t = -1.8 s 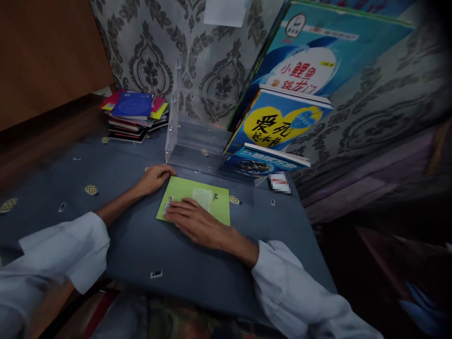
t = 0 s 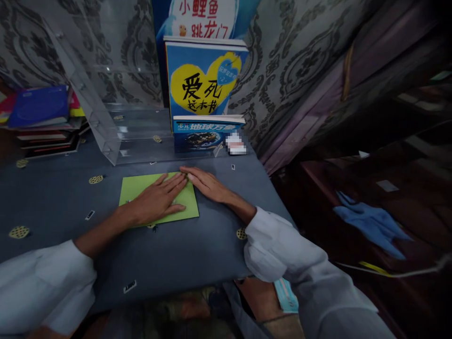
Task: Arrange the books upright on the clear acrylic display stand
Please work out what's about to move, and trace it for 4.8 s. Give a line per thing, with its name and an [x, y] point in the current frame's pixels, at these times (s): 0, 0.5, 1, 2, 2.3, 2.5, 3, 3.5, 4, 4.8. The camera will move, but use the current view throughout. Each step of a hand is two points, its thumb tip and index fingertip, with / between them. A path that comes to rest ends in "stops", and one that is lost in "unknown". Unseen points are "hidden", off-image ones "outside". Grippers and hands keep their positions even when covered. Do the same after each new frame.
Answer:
green paperback with a girl on the cover: [158, 198] [156, 201] [157, 199] [170, 193] [162, 191] [164, 202] [165, 205] [167, 196] [166, 192] [166, 193]
left hand: [184, 209]/[190, 181] [190, 234]/[208, 215] [182, 223]/[183, 196] [145, 191]/[149, 198] [125, 161]/[129, 180] [137, 170]/[136, 181] [147, 184]/[152, 181] [148, 177]/[154, 171] [147, 172]/[153, 168] [135, 175]/[148, 170]
right hand: [188, 176]/[177, 168] [186, 179]/[176, 171] [184, 189]/[175, 179] [188, 204]/[185, 196] [190, 208]/[187, 204] [187, 202]/[193, 209] [192, 190]/[186, 188] [185, 193]/[180, 184] [185, 192]/[179, 180] [147, 185]/[138, 176]

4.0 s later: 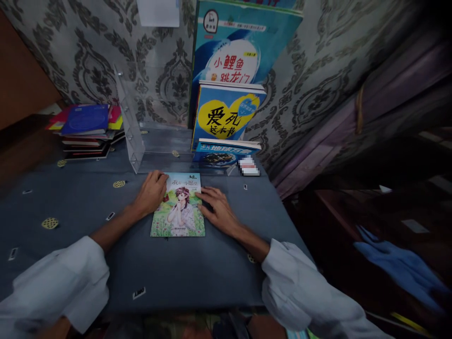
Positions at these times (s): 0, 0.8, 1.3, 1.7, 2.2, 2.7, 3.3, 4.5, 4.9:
left hand: [165, 182]/[170, 179] [154, 184]/[165, 180] [154, 184]/[164, 181] [165, 187]/[168, 178] [192, 199]/[197, 186] [199, 239]/[212, 228] [169, 190]/[175, 180] [164, 191]/[168, 181] [164, 190]/[168, 181]
right hand: [197, 206]/[192, 194] [163, 194]/[156, 185] [192, 188]/[186, 179] [200, 184]/[192, 176] [201, 182]/[192, 176] [199, 185]/[192, 177] [184, 204]/[176, 194] [182, 212]/[185, 191] [184, 210]/[186, 191]

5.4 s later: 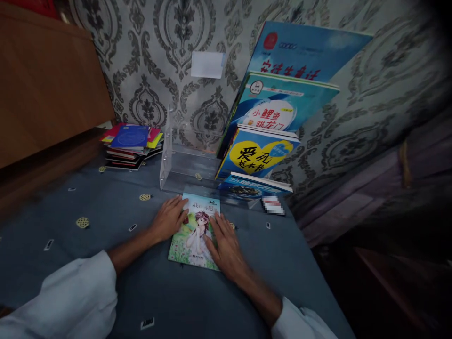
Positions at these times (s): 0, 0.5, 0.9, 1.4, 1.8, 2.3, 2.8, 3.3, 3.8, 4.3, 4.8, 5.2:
green paperback with a girl on the cover: [197, 230] [197, 228] [198, 230] [204, 239] [221, 248] [236, 234] [244, 200] [257, 170] [254, 176] [246, 183] stops
left hand: [186, 211]/[188, 202] [189, 209]/[185, 196] [190, 210]/[190, 206] [195, 217]/[195, 211] [211, 225]/[210, 219] [222, 215]/[224, 207] [232, 187]/[231, 179] [242, 166]/[244, 153] [234, 171]/[236, 164] [228, 173]/[221, 175] [225, 173]/[219, 173] [222, 173]/[218, 173]
right hand: [206, 236]/[206, 218] [205, 238]/[207, 218] [208, 237]/[209, 217] [221, 233]/[219, 217] [239, 243]/[235, 227] [255, 230]/[250, 211] [265, 196]/[260, 180] [282, 173]/[277, 160] [281, 175]/[273, 168] [275, 180]/[281, 177] [272, 182]/[263, 183] [271, 182]/[261, 181]

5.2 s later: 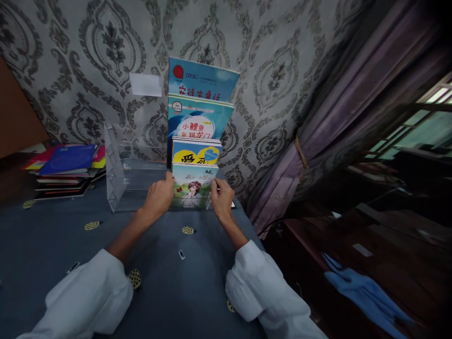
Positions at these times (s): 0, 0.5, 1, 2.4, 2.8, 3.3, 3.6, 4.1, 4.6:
left hand: [171, 182]/[170, 182] [171, 180]/[169, 181] [172, 180]/[170, 182] [173, 181]/[170, 182] [173, 179]/[169, 179] [174, 181]/[168, 180] [174, 181]/[168, 181] [168, 183]/[164, 184] [137, 168]/[135, 175]
right hand: [214, 182]/[207, 182] [212, 183]/[207, 188] [213, 183]/[207, 186] [213, 183]/[209, 182] [217, 181]/[211, 182] [218, 180]/[211, 184] [219, 180]/[212, 183] [228, 176]/[221, 180] [165, 222]/[176, 237]

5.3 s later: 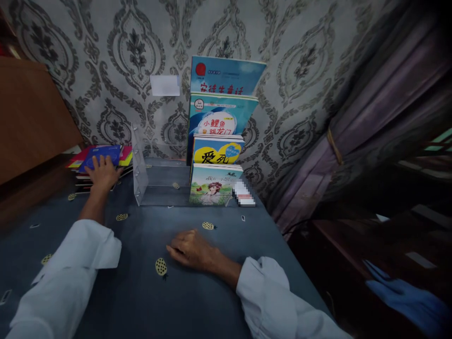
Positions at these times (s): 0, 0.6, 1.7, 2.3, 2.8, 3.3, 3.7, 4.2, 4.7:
thin royal blue booklet: [100, 157] [101, 159] [127, 243] [171, 246] [171, 246] [169, 246] [173, 245] [181, 240] [178, 243]
left hand: [124, 166]/[110, 157] [117, 168]/[116, 171] [120, 229]/[113, 221] [159, 247]/[154, 240] [169, 247]/[176, 231] [171, 233]/[165, 222] [177, 219]/[176, 221] [184, 234]/[193, 225] [167, 239]/[168, 220]
right hand: [167, 249]/[177, 254] [167, 248]/[177, 254] [166, 249]/[176, 257] [162, 284]/[158, 269] [166, 288]/[166, 257] [173, 284]/[171, 261] [176, 280]/[174, 258] [181, 254]/[178, 244] [174, 247]/[173, 228]

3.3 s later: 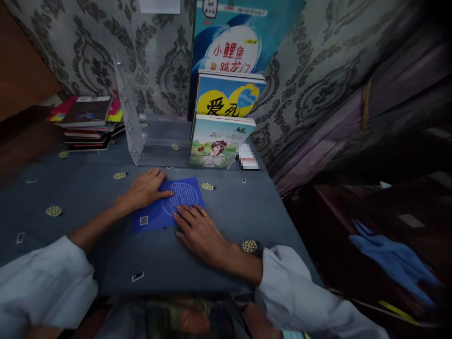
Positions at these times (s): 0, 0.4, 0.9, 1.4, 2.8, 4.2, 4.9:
thin royal blue booklet: [169, 202] [173, 201] [181, 197] [178, 200] [182, 202] [177, 202] [180, 204]
left hand: [171, 192]/[164, 182] [177, 179]/[176, 181] [184, 192]/[193, 185] [167, 196]/[168, 180] [196, 253]/[207, 221] [177, 192]/[176, 178] [177, 186]/[175, 182]
right hand: [174, 232]/[171, 215] [176, 230]/[174, 213] [181, 209]/[178, 201] [174, 203]/[173, 187] [191, 189]/[192, 182] [200, 212]/[201, 194] [200, 213]/[207, 186]

